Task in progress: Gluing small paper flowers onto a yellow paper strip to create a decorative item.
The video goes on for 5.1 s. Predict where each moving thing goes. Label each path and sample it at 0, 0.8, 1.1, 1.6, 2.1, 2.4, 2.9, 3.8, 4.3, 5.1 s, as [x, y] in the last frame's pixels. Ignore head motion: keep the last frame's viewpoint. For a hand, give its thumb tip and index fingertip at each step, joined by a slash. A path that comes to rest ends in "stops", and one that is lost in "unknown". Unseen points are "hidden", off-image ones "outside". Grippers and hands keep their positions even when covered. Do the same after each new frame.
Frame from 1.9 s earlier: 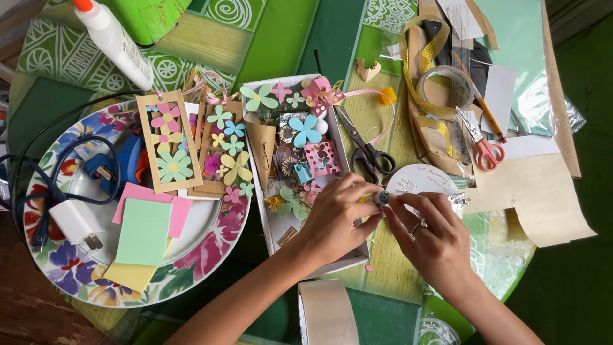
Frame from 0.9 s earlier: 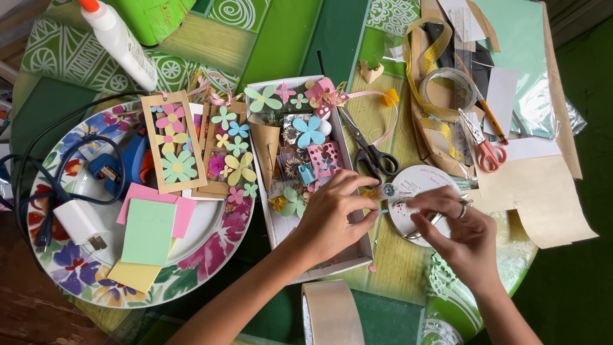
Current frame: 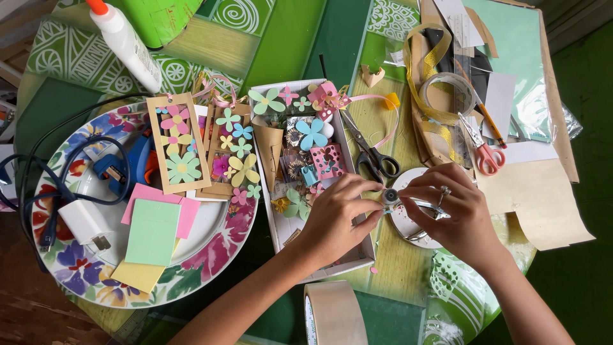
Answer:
yellow and white glue stick: [387, 196] [394, 197] [386, 184] stops
small blue paper flower: [386, 212] [387, 212] [382, 204] [382, 204] [379, 202] [377, 201] [373, 199] [373, 206] [371, 206] [355, 205]
left hand: [378, 210]/[380, 212] [383, 214]/[383, 210] [375, 206]/[378, 205] [376, 208]/[384, 209] [377, 208]/[384, 211] [374, 206]/[382, 209] [368, 202]/[378, 204] [373, 211]/[377, 211] [371, 209]/[372, 213] [353, 205]/[358, 203]
right hand: [402, 195]/[399, 196] [436, 200]/[436, 191] [440, 204]/[447, 203] [385, 210]/[393, 211] [381, 211]/[388, 209] [381, 211]/[387, 212] [395, 212]/[382, 204] [384, 207]/[388, 172] [381, 209]/[385, 176] [362, 215]/[371, 189]

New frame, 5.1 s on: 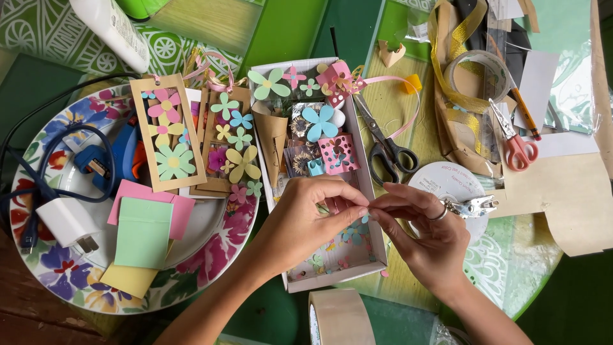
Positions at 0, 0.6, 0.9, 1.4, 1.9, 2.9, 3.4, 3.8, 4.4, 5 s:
large pink paper flower: [350, 213] [350, 213] [350, 213] [363, 183] [375, 209] [287, 162] stops
left hand: [367, 211]/[372, 209] [338, 192]/[338, 189] [327, 209]/[334, 193] [347, 188]/[349, 195] [364, 218]/[361, 212] [286, 218]/[315, 212] [314, 223]/[325, 216] [324, 223]/[323, 237] [324, 191]/[318, 203] [316, 207]/[337, 208]
right hand: [376, 220]/[388, 191] [377, 223]/[389, 218] [379, 218]/[381, 210] [411, 209]/[405, 205] [382, 242]/[414, 203] [398, 208]/[404, 200] [345, 230]/[342, 223] [369, 236]/[361, 221] [377, 229]/[368, 215] [352, 237]/[347, 229]

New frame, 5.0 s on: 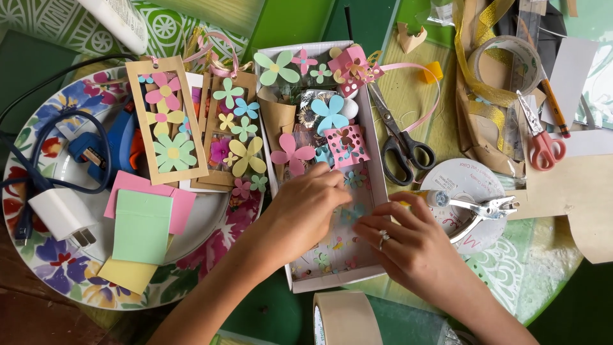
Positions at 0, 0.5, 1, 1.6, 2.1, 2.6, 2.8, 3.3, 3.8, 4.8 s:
yellow and white glue stick: [429, 198] [410, 200] stops
small light green paper flower: [322, 260] [322, 260] hidden hidden [391, 247] [405, 231] [403, 230] [401, 231] [400, 231] [370, 187]
left hand: [324, 203]/[346, 205] [326, 236]/[319, 241] [298, 244]/[315, 259] [287, 250]/[319, 249] [384, 234]/[358, 255] [378, 215]/[374, 231] [399, 243]/[392, 202] [399, 231]/[397, 233] [401, 234]/[397, 237] [364, 186]/[366, 192]
right hand: [362, 238]/[358, 229] [376, 248]/[362, 237] [396, 247]/[391, 237] [407, 239]/[401, 232] [415, 237]/[408, 214] [414, 239]/[418, 209] [413, 242]/[427, 213] [401, 240]/[420, 220] [400, 240]/[418, 224] [374, 225]/[369, 225]

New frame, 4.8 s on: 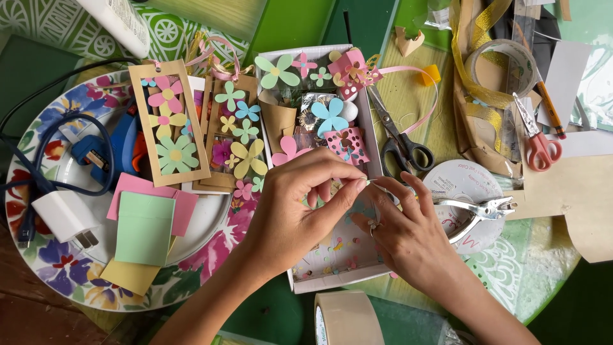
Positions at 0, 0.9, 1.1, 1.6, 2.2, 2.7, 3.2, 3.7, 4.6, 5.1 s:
yellow and white glue stick: [407, 195] [407, 195] [407, 195] [407, 195] [407, 195] [407, 195] [407, 195] [410, 191] [408, 231] [401, 226]
small light green paper flower: [368, 182] [368, 181] [369, 182] [367, 180] [363, 182] [362, 181] [367, 200] [387, 228] hidden hidden
left hand: [361, 182]/[364, 187] [361, 181]/[361, 189] [362, 182]/[362, 190] [359, 181]/[360, 189] [356, 181]/[359, 183] [353, 182]/[356, 184] [364, 199]/[366, 201] [376, 224]/[385, 226] [412, 249]/[411, 258] [404, 241]/[394, 251]
right hand: [372, 222]/[367, 223] [353, 214]/[358, 214] [352, 214]/[365, 218] [365, 205]/[361, 201] [332, 258]/[336, 246] [380, 273]/[383, 271] [441, 220]/[442, 218] [416, 221]/[415, 216] [447, 237]/[444, 232] [429, 239]/[431, 222]

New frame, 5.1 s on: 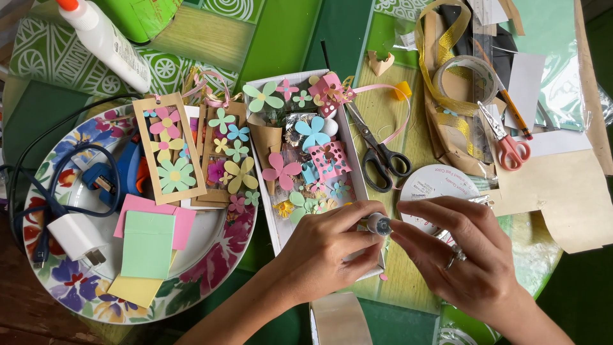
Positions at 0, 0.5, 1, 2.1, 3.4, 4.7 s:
yellow and white glue stick: [374, 224] [371, 224] [369, 221] [351, 201] [323, 170] [392, 191]
small light green paper flower: hidden hidden hidden hidden [347, 192] [359, 232]
left hand: [377, 238]/[370, 248] [378, 239]/[374, 245] [375, 238]/[373, 244] [367, 224]/[371, 213] [341, 194]/[346, 193] [356, 232]/[355, 233]
right hand: [395, 232]/[394, 216] [389, 228]/[392, 221] [386, 232]/[389, 221] [408, 229]/[407, 218] [420, 215]/[428, 221] [383, 220]/[381, 213]

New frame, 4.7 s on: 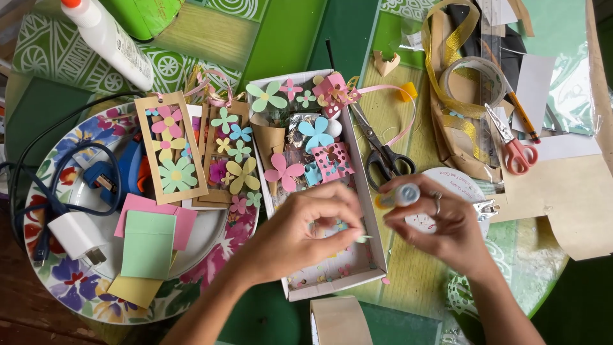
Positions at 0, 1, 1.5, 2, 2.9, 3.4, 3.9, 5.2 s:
yellow and white glue stick: [397, 196] [387, 188] [390, 188] [385, 196] stops
left hand: [360, 238]/[359, 239] [325, 223]/[326, 235] [326, 228]/[326, 232] [294, 213]/[306, 225] [328, 210]/[331, 205] [322, 204]/[317, 209] [287, 178]/[272, 183] [289, 217]/[310, 190]
right hand: [388, 225]/[385, 218] [385, 213]/[382, 208] [391, 213]/[386, 210] [386, 218]/[382, 215] [414, 212]/[407, 208] [417, 212]/[410, 207] stops

